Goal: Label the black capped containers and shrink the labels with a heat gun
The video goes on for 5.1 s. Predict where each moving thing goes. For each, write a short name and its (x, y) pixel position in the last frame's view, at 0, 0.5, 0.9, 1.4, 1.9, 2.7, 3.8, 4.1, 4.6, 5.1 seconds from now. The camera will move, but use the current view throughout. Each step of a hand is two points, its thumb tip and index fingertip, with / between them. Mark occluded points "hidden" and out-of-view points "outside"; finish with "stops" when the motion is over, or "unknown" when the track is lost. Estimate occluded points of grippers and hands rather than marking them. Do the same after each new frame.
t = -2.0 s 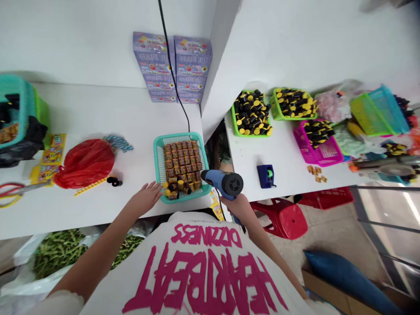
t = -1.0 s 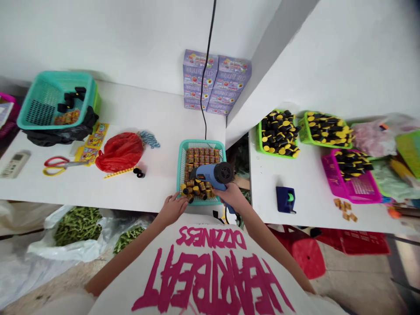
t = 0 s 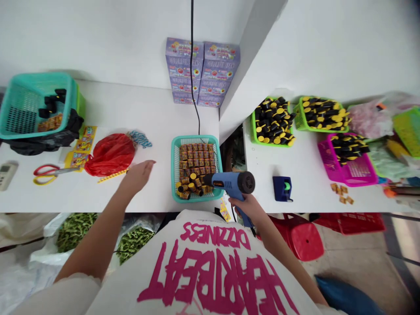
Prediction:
blue heat gun: (232, 183) (263, 181) (235, 175) (236, 181) (247, 180) (245, 180) (233, 183) (241, 181) (236, 167) (202, 164)
left hand: (152, 164)/(156, 163) (209, 190)/(208, 186) (198, 203)/(203, 201) (153, 166)/(159, 163) (187, 166)/(192, 164) (200, 191)/(204, 188) (183, 164)/(188, 160) (184, 166)/(187, 160) (190, 183)/(188, 187) (144, 184)/(150, 186)
right hand: (230, 199)/(234, 203) (250, 193)/(253, 199) (232, 191)/(237, 197) (231, 198)/(235, 202) (238, 194)/(242, 201) (240, 196)/(245, 203) (236, 200)/(240, 204) (239, 199)/(244, 205) (229, 184)/(233, 189) (204, 180)/(207, 182)

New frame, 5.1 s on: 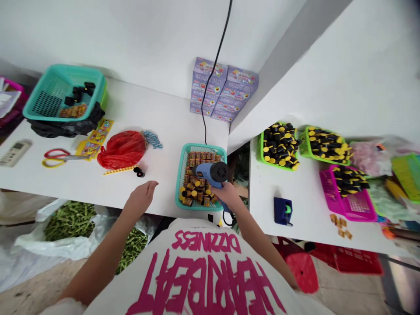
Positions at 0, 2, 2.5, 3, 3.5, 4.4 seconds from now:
blue heat gun: (211, 172) (260, 187) (234, 179) (227, 178) (261, 191) (240, 185)
left hand: (154, 182)/(157, 185) (210, 174)/(211, 168) (201, 195)/(202, 194) (172, 175)/(174, 173) (214, 173)/(215, 167) (188, 186)/(189, 178)
right hand: (212, 189)/(214, 191) (249, 200)/(251, 211) (232, 195)/(235, 201) (228, 193)/(229, 196) (253, 204)/(256, 214) (241, 200)/(245, 205)

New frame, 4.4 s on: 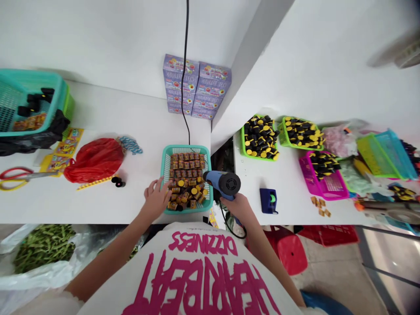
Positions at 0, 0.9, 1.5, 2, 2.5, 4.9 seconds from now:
blue heat gun: (222, 183) (232, 175) (192, 166) (225, 177) (240, 177) (245, 179)
left hand: (170, 191)/(171, 182) (186, 184)/(187, 181) (138, 180)/(137, 171) (169, 165)/(172, 161) (201, 195)/(202, 190) (205, 180)/(205, 176)
right hand: (224, 199)/(228, 203) (228, 190)/(232, 197) (192, 182)/(195, 184) (221, 192)/(225, 199) (228, 190)/(231, 196) (235, 193)/(238, 203)

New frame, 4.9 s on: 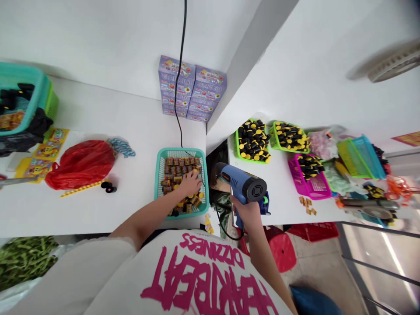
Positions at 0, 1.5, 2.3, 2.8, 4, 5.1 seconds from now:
blue heat gun: (241, 183) (234, 184) (223, 179) (207, 168) (200, 168) (212, 167)
left hand: (202, 184)/(201, 180) (199, 204)/(203, 199) (175, 161)/(177, 156) (172, 194)/(171, 182) (142, 175)/(135, 168) (179, 201)/(179, 191)
right hand: (232, 197)/(235, 207) (227, 199)/(230, 208) (218, 193)/(221, 202) (203, 183)/(206, 189) (197, 183)/(200, 186) (211, 183)/(215, 186)

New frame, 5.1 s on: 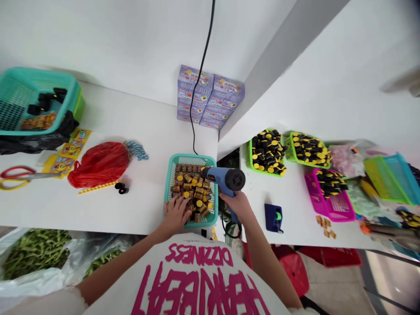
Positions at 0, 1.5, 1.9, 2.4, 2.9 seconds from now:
blue heat gun: (224, 179) hidden (227, 172) (234, 188) (237, 203)
left hand: (187, 210)/(188, 199) (211, 192)/(210, 185) (185, 200)/(186, 190) (165, 201)/(163, 190) (174, 220)/(164, 207)

